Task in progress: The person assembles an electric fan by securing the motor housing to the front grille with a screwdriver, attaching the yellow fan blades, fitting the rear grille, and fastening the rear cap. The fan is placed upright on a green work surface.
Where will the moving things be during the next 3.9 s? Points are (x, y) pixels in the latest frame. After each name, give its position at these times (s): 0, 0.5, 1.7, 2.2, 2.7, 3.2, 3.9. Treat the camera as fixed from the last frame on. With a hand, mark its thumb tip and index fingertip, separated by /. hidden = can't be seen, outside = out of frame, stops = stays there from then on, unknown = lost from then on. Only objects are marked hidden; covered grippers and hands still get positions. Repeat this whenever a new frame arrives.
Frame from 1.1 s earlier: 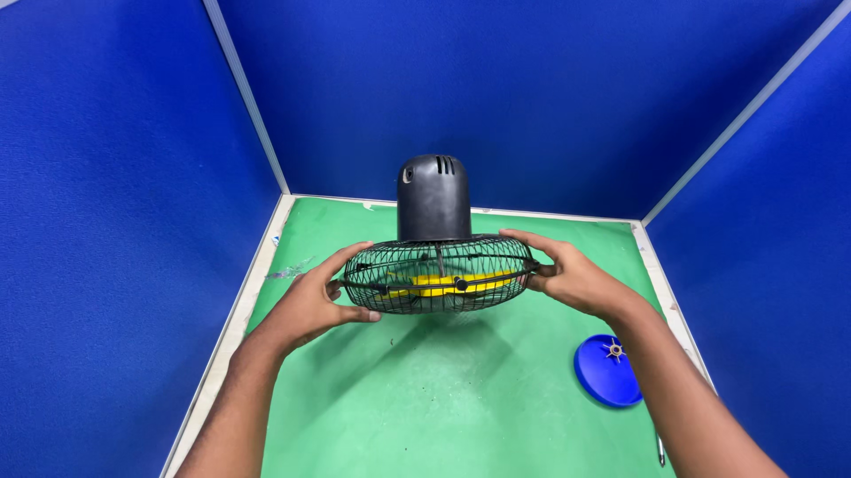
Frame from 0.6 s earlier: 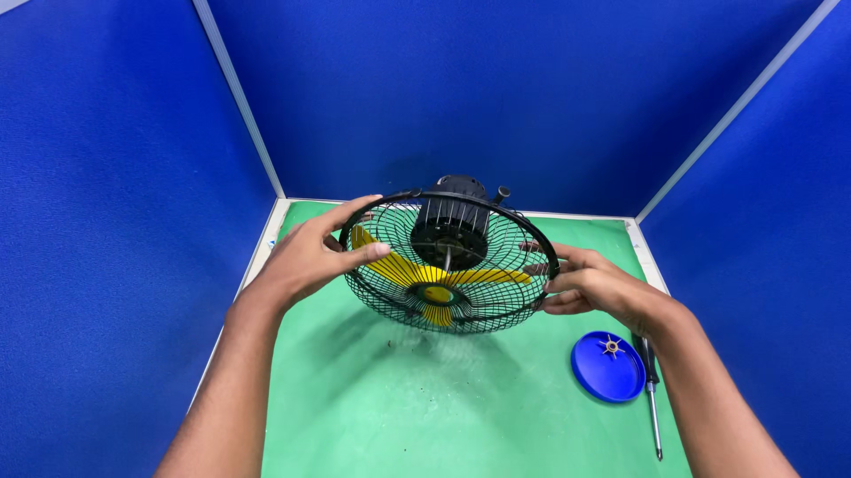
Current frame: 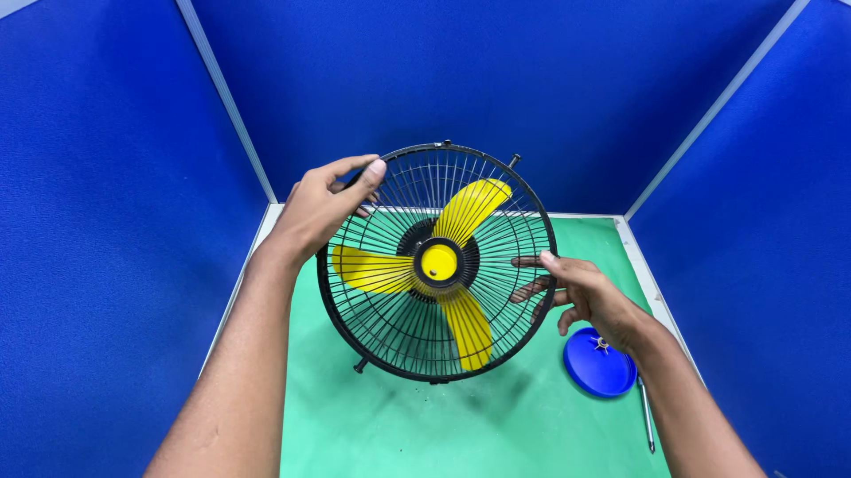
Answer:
black electric fan with yellow blades: (436, 262) (447, 259) (442, 281) (445, 281) (447, 281) (446, 277) (446, 291)
left hand: (384, 169)/(371, 162) (347, 175)/(378, 181) (351, 225)/(373, 248) (360, 223)/(374, 246) (363, 226)/(368, 247) (357, 209)/(381, 224) (369, 232)/(381, 237)
right hand: (542, 252)/(518, 263) (561, 239)/(524, 257) (524, 226)/(541, 277) (527, 227)/(532, 284) (522, 228)/(536, 276) (539, 223)/(518, 275) (542, 241)/(512, 279)

